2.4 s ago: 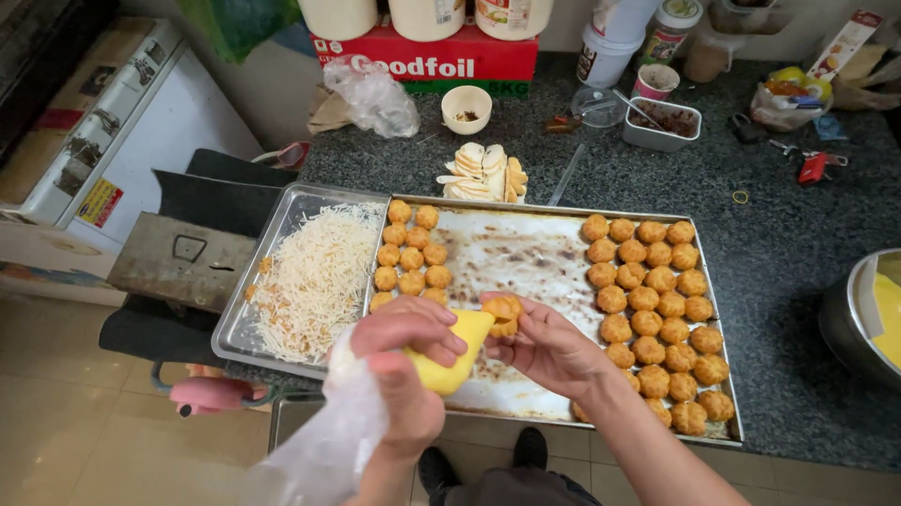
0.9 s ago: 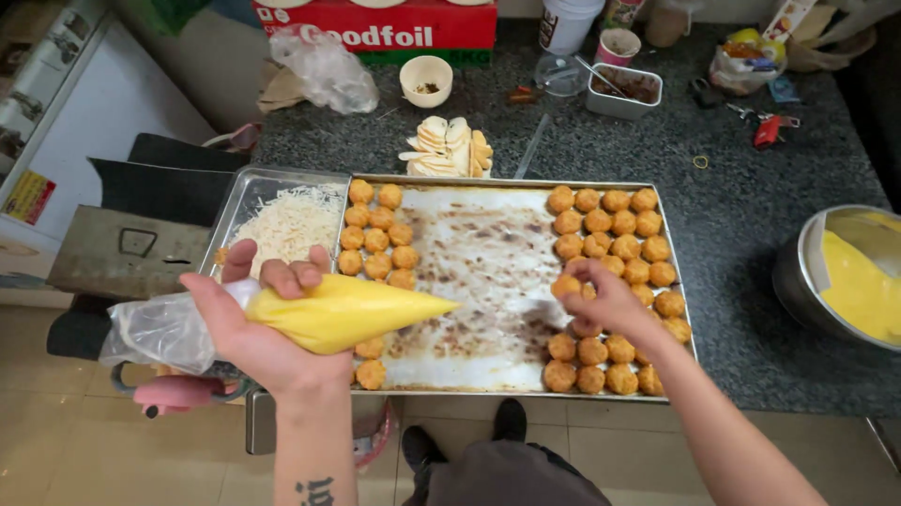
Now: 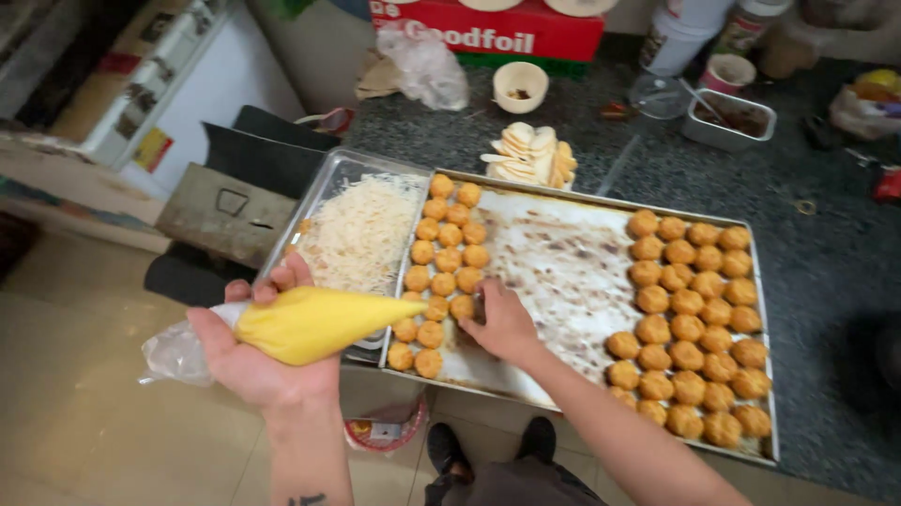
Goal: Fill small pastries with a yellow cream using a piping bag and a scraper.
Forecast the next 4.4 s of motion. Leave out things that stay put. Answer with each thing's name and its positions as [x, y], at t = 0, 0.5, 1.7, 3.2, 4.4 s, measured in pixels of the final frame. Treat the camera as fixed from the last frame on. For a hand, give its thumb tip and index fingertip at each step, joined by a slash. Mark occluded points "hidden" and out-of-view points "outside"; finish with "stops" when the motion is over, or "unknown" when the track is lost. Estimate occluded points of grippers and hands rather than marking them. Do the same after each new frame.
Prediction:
piping bag of yellow cream: [303, 323] [306, 307] [487, 336] [451, 309] [344, 290]
small golden cream puff: [463, 306] [504, 271] [561, 303] [589, 295] [628, 312]
left hand: [190, 311]/[236, 298] [198, 294]/[244, 276] [426, 348]/[474, 303] [332, 287]/[400, 252] [235, 282]/[278, 269]
right hand: [465, 322]/[478, 290] [508, 282]/[509, 257] [582, 316]/[539, 281] [608, 313]/[570, 264] [508, 291]/[510, 264]

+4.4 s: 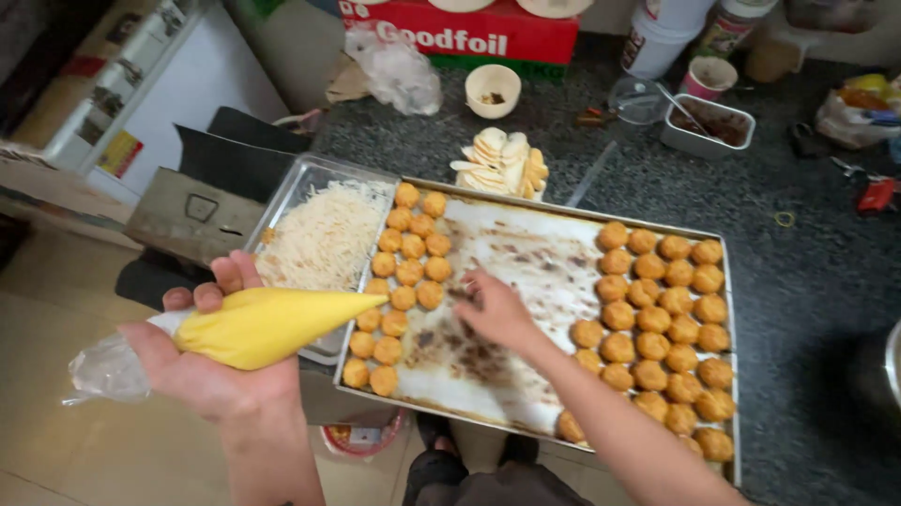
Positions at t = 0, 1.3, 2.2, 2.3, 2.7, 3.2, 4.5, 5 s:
piping bag of yellow cream: [253, 326] [332, 265] [446, 299] [447, 300] [408, 280] [350, 262] [263, 268] [347, 263]
small golden cream puff: [429, 294] [493, 279] [521, 286] [521, 286] [537, 276] [578, 301] [573, 310] [573, 310]
small golden cream puff: [438, 268] [438, 268] [438, 268] [438, 268] [438, 268] [438, 268] [469, 255] [503, 273]
left hand: [123, 325]/[174, 308] [204, 236]/[284, 215] [394, 296]/[437, 296] [396, 295]/[434, 290] [311, 256]/[379, 231] [226, 217]/[290, 215] [137, 242]/[196, 234] [220, 233]/[299, 212]
right hand: [461, 309]/[467, 280] [509, 289]/[486, 251] [542, 291]/[504, 275] [541, 291]/[505, 276] [549, 288]/[527, 247] [575, 309]/[580, 285] [482, 274]/[473, 237] [525, 285]/[498, 253]

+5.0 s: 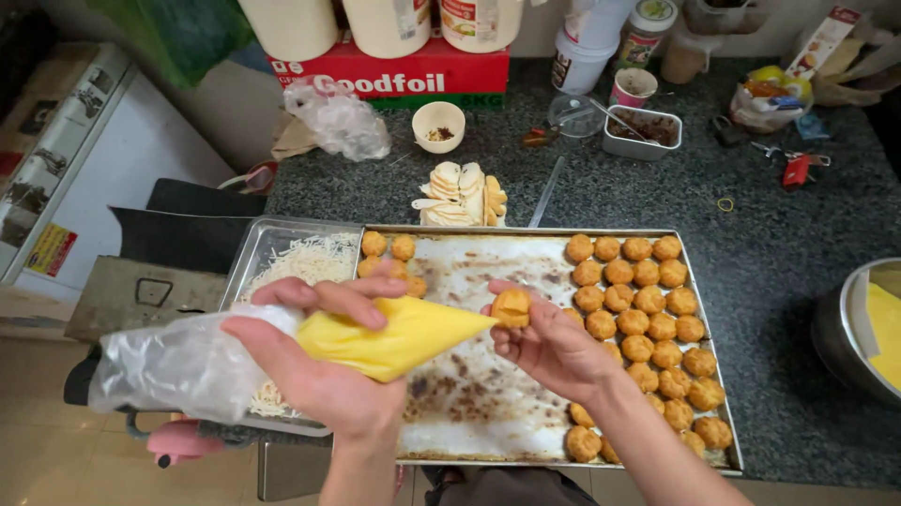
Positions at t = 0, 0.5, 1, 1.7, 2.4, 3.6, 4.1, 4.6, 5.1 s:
piping bag of yellow cream: [363, 337] [429, 375] [445, 385] [361, 354] [331, 341] [175, 371] [311, 335] [397, 369] [443, 367]
small golden cream puff: [510, 308] [508, 327] [504, 334] [552, 281] [560, 290] stops
small golden cream puff: [414, 285] [414, 285] [414, 285] [414, 285] [414, 285] [425, 275] [484, 298] [505, 320] [502, 320]
left hand: [223, 336]/[302, 294] [373, 416]/[410, 347] [406, 417]/[432, 373] [225, 372]/[296, 313] [202, 351]/[259, 307] [12, 410]/[77, 349] [174, 343]/[239, 292] [315, 398]/[368, 332] [397, 387]/[425, 350]
right hand: [530, 314]/[494, 285] [532, 325]/[497, 313] [529, 327]/[490, 315] [554, 290]/[545, 262] [556, 297]/[562, 282] [432, 285]/[423, 268] [506, 307]/[475, 275] [525, 320]/[490, 303] [522, 320]/[484, 303]

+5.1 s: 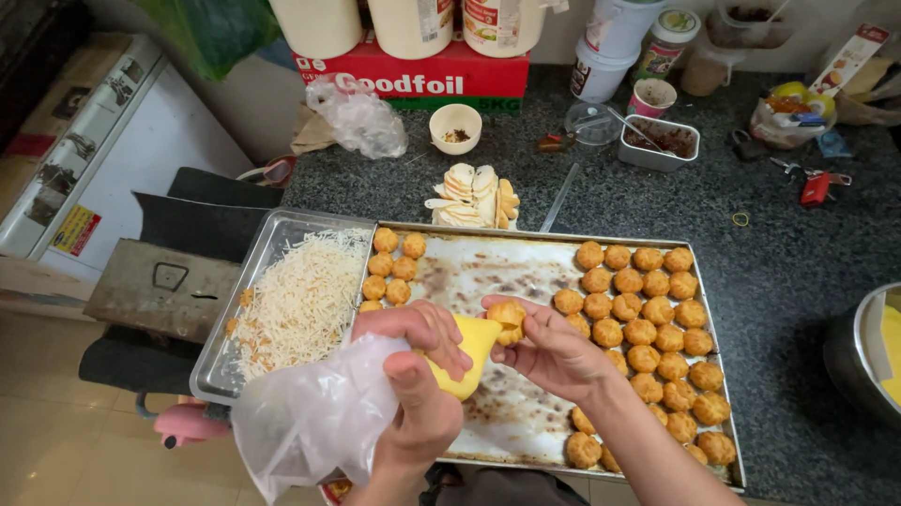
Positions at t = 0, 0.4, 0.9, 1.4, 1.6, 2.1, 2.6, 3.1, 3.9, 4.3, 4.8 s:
piping bag of yellow cream: [443, 357] [444, 347] [359, 313] [298, 316] [238, 323] [146, 365] [220, 320] [334, 316] [422, 350] [421, 354] [369, 326]
small golden cream puff: [505, 320] [505, 312] [578, 255] [557, 271] stops
small golden cream puff: [414, 245] [414, 245] [414, 245] [414, 245] [414, 245] [395, 242] [424, 246] [481, 291] [494, 312] [493, 311] [510, 294]
left hand: [398, 373]/[427, 341] [387, 362]/[418, 333] [231, 298]/[288, 270] [162, 323]/[227, 286] [90, 343]/[155, 299] outside/[57, 346] [96, 322]/[147, 302] [193, 329]/[266, 275] [361, 356]/[402, 320] [362, 357]/[404, 324] [249, 321]/[312, 263]
right hand: [525, 322]/[488, 303] [524, 314]/[487, 297] [571, 262]/[581, 245] [555, 274]/[561, 248] [496, 259]/[501, 235] [414, 256]/[394, 232] [438, 256]/[425, 227] [504, 299]/[472, 270] [511, 316]/[475, 296] [513, 315]/[475, 295] [525, 307]/[498, 270]

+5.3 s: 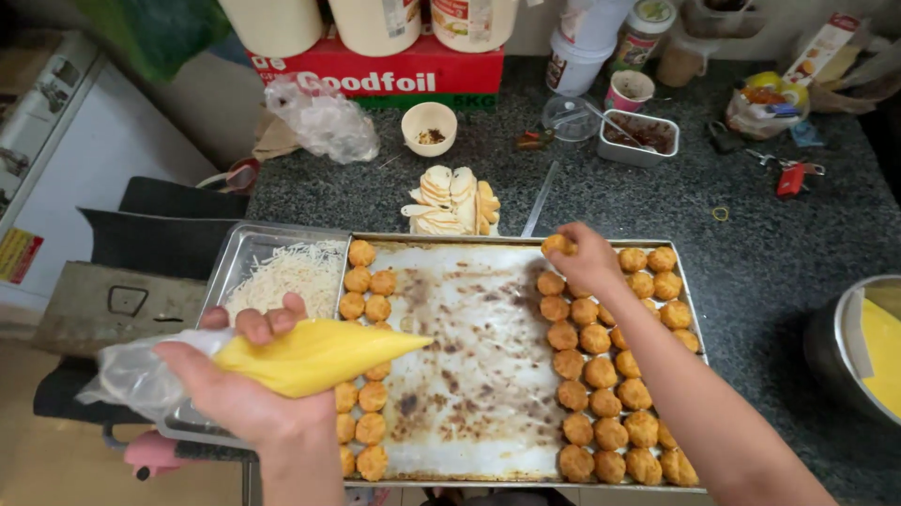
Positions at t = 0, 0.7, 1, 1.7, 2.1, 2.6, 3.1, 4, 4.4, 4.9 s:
piping bag of yellow cream: [296, 356] [233, 385] [198, 449] outside [245, 485] outside outside outside outside outside
small golden cream puff: [558, 246] [549, 262] stops
small golden cream puff: [372, 462] [372, 462] [372, 462] [454, 408] [486, 446] [507, 476] [501, 476] [510, 484] [573, 447] [554, 477]
left hand: [150, 353]/[213, 324] [94, 386]/[150, 360] [36, 467]/[100, 433] outside [50, 473]/[141, 437] outside outside outside outside/[229, 495] outside
right hand: [554, 253]/[561, 233] [486, 319]/[487, 312] [394, 433]/[400, 421] [464, 415]/[450, 380] [509, 484]/[483, 400] [528, 498]/[491, 445] [529, 498]/[483, 447] [543, 500]/[490, 436] [578, 472]/[573, 414] [550, 490]/[552, 451]

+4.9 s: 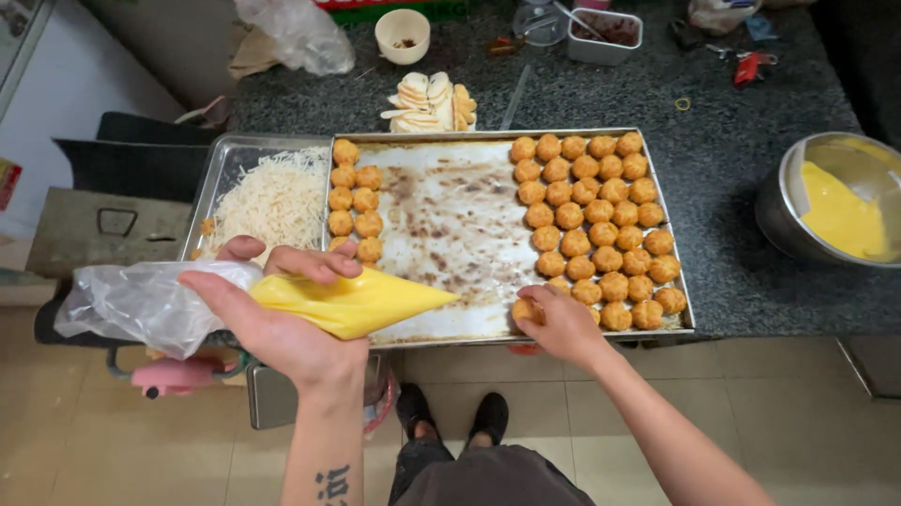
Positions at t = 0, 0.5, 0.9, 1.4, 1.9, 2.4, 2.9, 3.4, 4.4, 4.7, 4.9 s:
piping bag of yellow cream: [335, 301] [194, 309] [100, 303] [133, 274] [261, 263] [342, 265] [340, 264] [295, 253] [163, 281] [116, 284] [110, 283]
small golden cream puff: [365, 303] [365, 303] [370, 292] [402, 247] [444, 251] [450, 250] [444, 250] [471, 234] [485, 269] [489, 278] [489, 278]
left hand: [179, 292]/[250, 247] [29, 339]/[84, 282] outside outside/[27, 222] [96, 276]/[192, 209] [279, 286]/[337, 235] [274, 280]/[332, 232] [170, 258]/[253, 196] outside/[63, 235] outside/[2, 252] outside/[4, 250]
right hand: [523, 323]/[523, 295] [421, 302]/[426, 276] [355, 306]/[359, 274] [399, 251]/[384, 220] [449, 254]/[419, 228] [465, 249]/[430, 235] [460, 248]/[428, 232] [478, 247]/[462, 212] [467, 268]/[475, 256] [353, 299]/[361, 261] [356, 283]/[359, 253]

